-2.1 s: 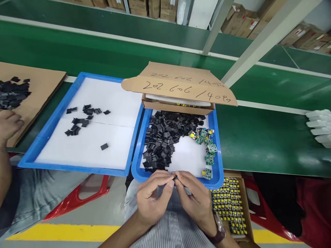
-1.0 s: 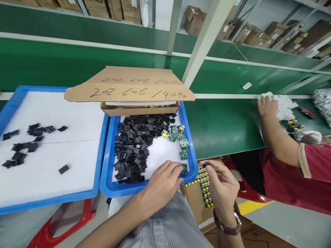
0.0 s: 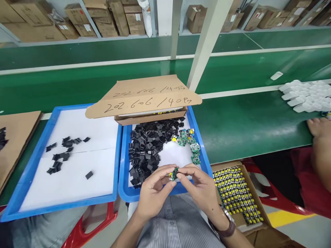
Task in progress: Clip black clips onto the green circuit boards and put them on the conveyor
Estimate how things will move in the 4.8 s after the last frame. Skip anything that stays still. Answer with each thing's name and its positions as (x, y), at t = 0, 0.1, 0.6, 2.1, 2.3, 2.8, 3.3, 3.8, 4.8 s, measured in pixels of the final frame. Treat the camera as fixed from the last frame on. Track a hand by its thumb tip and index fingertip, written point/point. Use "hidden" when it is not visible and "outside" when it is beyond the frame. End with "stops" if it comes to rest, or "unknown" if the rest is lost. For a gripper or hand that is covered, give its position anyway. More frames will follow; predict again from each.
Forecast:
green circuit board with yellow part: (174, 175) (173, 176) (171, 179) (225, 127) (233, 122) (232, 126) stops
green circuit board with yellow part: hidden hidden hidden hidden hidden hidden (176, 160) (178, 175) (161, 168)
left hand: (175, 182)/(176, 170) (174, 183)/(175, 171) (173, 184)/(175, 174) (173, 176)/(172, 162) (171, 169)/(174, 158) (175, 147)/(180, 142) (173, 167)/(176, 161) (174, 180)/(180, 174) (162, 173)/(161, 160)
right hand: (180, 175)/(178, 174) (179, 176)/(177, 175) (178, 178)/(175, 179) (227, 126)/(224, 129) (236, 116)/(234, 120) (184, 145)/(177, 135) (184, 154)/(179, 138) (174, 136)/(175, 137) (173, 166)/(170, 164)

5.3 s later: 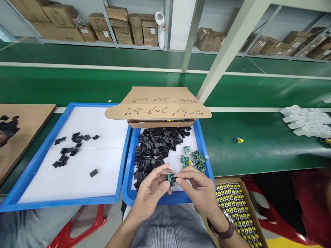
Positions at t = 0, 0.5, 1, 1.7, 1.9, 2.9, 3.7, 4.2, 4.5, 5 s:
green circuit board with yellow part: (171, 179) (170, 181) (168, 184) (169, 185) (170, 187) (164, 187) (162, 188) (164, 191) (168, 200) (167, 200)
black plastic clip: (175, 178) (173, 180) (172, 182) (171, 182) (173, 183) (168, 182) (167, 182) (170, 185) (174, 196) (173, 195)
left hand: (168, 182)/(171, 168) (171, 191)/(172, 174) (172, 193)/(172, 177) (172, 192)/(174, 177) (173, 193)/(175, 177) (166, 189)/(167, 180) (165, 188)/(166, 181) (167, 193)/(168, 182) (170, 201)/(175, 191) (169, 201)/(173, 192)
right hand: (178, 180)/(176, 179) (178, 187)/(173, 187) (175, 186)/(172, 190) (173, 186)/(172, 187) (175, 185)/(174, 179) (170, 191)/(167, 183) (170, 191)/(164, 182) (173, 195)/(170, 183) (177, 197)/(176, 194) (175, 196)/(175, 196)

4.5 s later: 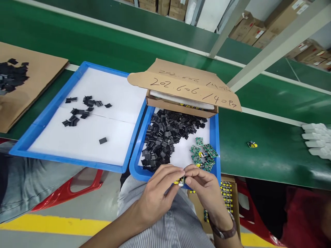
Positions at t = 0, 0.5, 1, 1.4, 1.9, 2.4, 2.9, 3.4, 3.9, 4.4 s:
green circuit board with yellow part: (179, 181) (178, 181) (177, 180) (176, 178) (174, 177) (174, 174) (172, 174) (185, 168) (253, 142) (255, 141)
black plastic clip: (184, 179) (182, 178) (181, 177) (179, 175) (177, 173) (176, 171) (175, 170) (186, 165) hidden hidden
left hand: (177, 182)/(188, 174) (176, 182)/(185, 175) (175, 181)/(184, 174) (174, 179)/(181, 171) (172, 178)/(178, 169) (172, 175)/(179, 167) (174, 177)/(176, 166) (183, 173)/(189, 161) (187, 169)/(191, 159) (183, 150)/(196, 142)
right hand: (185, 181)/(185, 178) (184, 179)/(183, 179) (183, 177)/(181, 179) (181, 176)/(179, 175) (177, 183)/(179, 174) (177, 181)/(178, 171) (176, 184)/(175, 178) (190, 173)/(192, 165) (257, 139)/(260, 136) (206, 128)/(203, 125)

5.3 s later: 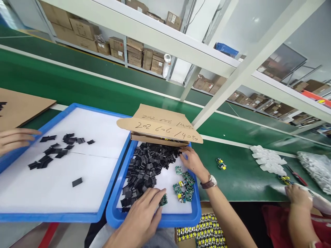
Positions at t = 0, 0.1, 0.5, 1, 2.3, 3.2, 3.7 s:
green circuit board with yellow part: (163, 200) (163, 195) (156, 190) (164, 190) (162, 200) (163, 205) (160, 207)
black plastic clip: hidden (180, 153) (165, 188) (172, 188) (169, 201) (168, 201) (165, 202)
left hand: (159, 206)/(168, 190) (158, 202)/(165, 185) (163, 188)/(164, 188) (165, 192)/(167, 180) (157, 201)/(163, 185) (164, 213)/(169, 195) (163, 213)/(170, 196)
right hand: (181, 154)/(177, 152) (183, 156)/(178, 155) (166, 192)/(162, 187) (174, 191)/(173, 188) (171, 205)/(170, 200) (172, 205)/(169, 204) (168, 203)/(167, 202)

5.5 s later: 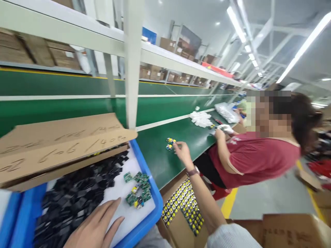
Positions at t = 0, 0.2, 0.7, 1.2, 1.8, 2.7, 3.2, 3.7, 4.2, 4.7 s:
green circuit board with yellow part: hidden hidden (109, 232) outside outside outside outside outside outside outside
black plastic clip: hidden hidden hidden hidden (104, 230) (104, 235) outside (107, 242) (110, 245) outside
left hand: (117, 218)/(120, 201) (122, 200)/(131, 189) (112, 237)/(117, 213) outside/(94, 235) (102, 232)/(107, 233) (99, 244)/(104, 244) outside outside outside outside
right hand: (173, 144)/(174, 142) (160, 158)/(159, 157) (125, 177)/(119, 179) (126, 178)/(123, 181) (106, 228)/(102, 219) (108, 239)/(103, 233) outside/(99, 245) (111, 243)/(113, 244) (115, 247)/outside outside

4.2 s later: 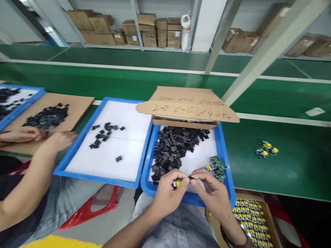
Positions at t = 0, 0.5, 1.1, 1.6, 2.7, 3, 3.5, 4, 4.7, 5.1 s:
green circuit board with yellow part: (176, 184) (177, 189) (177, 185) (157, 175) (169, 178) (173, 178) (178, 168) (186, 176) (188, 179) (188, 183)
black plastic clip: (191, 178) (191, 186) (193, 182) (190, 182) (190, 182) (190, 182) (190, 182) hidden hidden hidden
black plastic clip: hidden hidden hidden hidden (183, 171) (188, 172) (202, 172) (193, 179) (192, 179) (191, 182)
left hand: (187, 178)/(189, 183) (189, 184)/(191, 189) (186, 179)/(189, 184) (168, 171)/(170, 171) (179, 171)/(181, 178) (185, 172)/(184, 181) (181, 173)/(179, 160) (187, 182)/(189, 169) (187, 187)/(189, 172) (186, 190)/(192, 178)
right hand: (193, 181)/(192, 180) (195, 190)/(191, 189) (197, 185)/(193, 182) (196, 168)/(192, 164) (186, 174)/(187, 168) (189, 176)/(190, 172) (203, 173)/(203, 168) (197, 179)/(196, 177) (196, 185)/(192, 182) (196, 186)/(190, 183)

